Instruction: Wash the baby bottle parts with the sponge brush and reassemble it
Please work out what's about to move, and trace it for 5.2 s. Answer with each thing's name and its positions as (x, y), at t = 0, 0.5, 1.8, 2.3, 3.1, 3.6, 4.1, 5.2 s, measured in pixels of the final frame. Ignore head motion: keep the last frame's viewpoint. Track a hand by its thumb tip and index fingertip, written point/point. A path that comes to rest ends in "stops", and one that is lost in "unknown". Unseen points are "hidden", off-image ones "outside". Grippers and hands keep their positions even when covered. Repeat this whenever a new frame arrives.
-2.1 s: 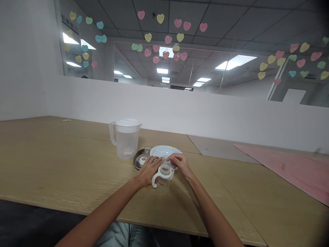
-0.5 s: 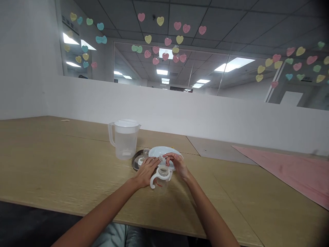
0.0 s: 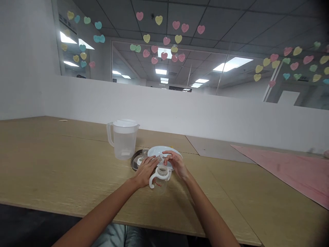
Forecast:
bottle straw with disc and weighted ball: (162, 158) (165, 157) (163, 160) (163, 160) (163, 160) (163, 160) (164, 161) (173, 153)
left hand: (161, 181)/(161, 160) (157, 168)/(157, 159) (160, 161)/(158, 149) (160, 162)/(157, 150) (161, 162)/(157, 150) (162, 160)/(158, 151) (159, 157)/(160, 154) (160, 163)/(161, 159)
right hand: (172, 154)/(164, 153) (176, 152)/(169, 150) (161, 165)/(162, 153) (161, 165)/(162, 154) (161, 164)/(164, 155) (162, 159)/(165, 156) (164, 158)/(167, 156) (175, 151)/(179, 150)

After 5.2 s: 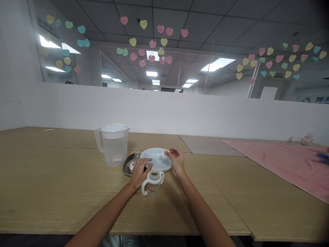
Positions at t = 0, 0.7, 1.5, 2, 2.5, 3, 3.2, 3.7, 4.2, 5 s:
thin wire straw brush: hidden (155, 159) (155, 159) (155, 160) (148, 157) (150, 157) (150, 158) (151, 160) (150, 160) hidden
left hand: (152, 165)/(153, 161) (152, 165)/(154, 161) (152, 165)/(154, 162) (152, 164)/(153, 163) (143, 158)/(143, 153) (145, 160)/(147, 158) (146, 160)/(148, 160) (148, 161)/(149, 161) stops
right hand: (166, 151)/(171, 150) (166, 151)/(167, 149) (168, 151)/(170, 148) (169, 153)/(171, 149) (172, 153)/(175, 148) (174, 153)/(176, 149) (174, 152)/(175, 149) (174, 149)/(173, 148) (174, 147)/(174, 149) (171, 149)/(170, 150)

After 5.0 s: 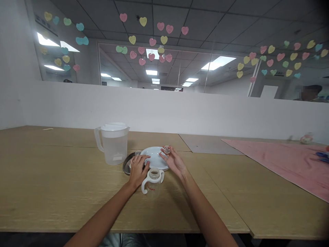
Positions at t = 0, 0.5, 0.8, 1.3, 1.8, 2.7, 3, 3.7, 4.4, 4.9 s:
bottle straw with disc and weighted ball: (166, 151) (165, 152) (164, 152) (164, 152) (163, 153) (166, 150) (167, 149) (168, 149) (172, 148) (174, 150)
right hand: (171, 148)/(170, 148) (170, 148)/(168, 149) (170, 147)/(167, 149) (166, 150)/(166, 152) (161, 153)/(160, 147) (161, 158)/(156, 152) (161, 156)/(157, 152) (163, 151)/(161, 156) (169, 148)/(167, 151) (173, 147)/(171, 150)

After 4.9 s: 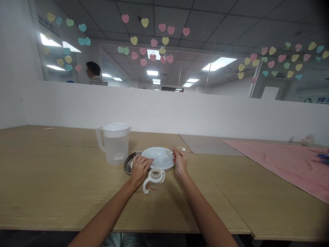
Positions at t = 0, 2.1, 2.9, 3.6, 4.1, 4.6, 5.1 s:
bottle straw with disc and weighted ball: (175, 150) hidden (169, 155) (168, 157) (165, 153) (162, 162) (160, 165)
thin wire straw brush: (158, 157) (154, 159) (152, 159) (152, 160) (152, 160) (149, 159) (149, 160)
left hand: (151, 161)/(154, 161) (143, 159)/(146, 155) (141, 157)/(144, 155) (142, 158)/(145, 156) (142, 157)/(145, 157) (139, 157)/(142, 156) (135, 161)/(137, 159)

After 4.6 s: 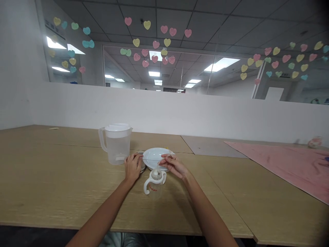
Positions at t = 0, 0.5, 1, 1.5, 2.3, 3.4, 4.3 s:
bottle straw with disc and weighted ball: (163, 163) (161, 166) (158, 181) stops
bottle nipple with white screw collar: hidden (135, 162) (138, 151) (157, 159) stops
left hand: (140, 158)/(143, 157) (136, 162)/(138, 159) (133, 153)/(134, 151) (150, 163)/(154, 159) (151, 163)/(153, 162) (151, 163)/(153, 161) (153, 163)/(155, 160)
right hand: (166, 157)/(162, 157) (163, 167)/(158, 160) (166, 161)/(161, 153) (157, 162)/(157, 157) (157, 162)/(157, 157) (159, 161)/(158, 157) (156, 164)/(157, 158)

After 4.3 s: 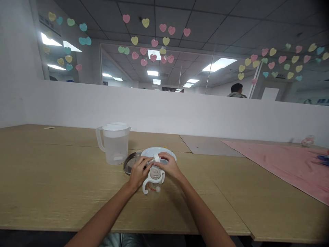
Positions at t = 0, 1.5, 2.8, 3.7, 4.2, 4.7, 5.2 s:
bottle nipple with white screw collar: (156, 158) (160, 155) (157, 169) (160, 165) stops
left hand: (152, 163)/(153, 159) (151, 161)/(149, 165) (148, 166)/(151, 168) (160, 179)/(157, 168) stops
right hand: (154, 164)/(156, 158) (163, 156)/(161, 152) (158, 173)/(156, 164) (167, 151)/(160, 161) (164, 153)/(166, 165) (163, 154)/(164, 162) (161, 160)/(158, 162)

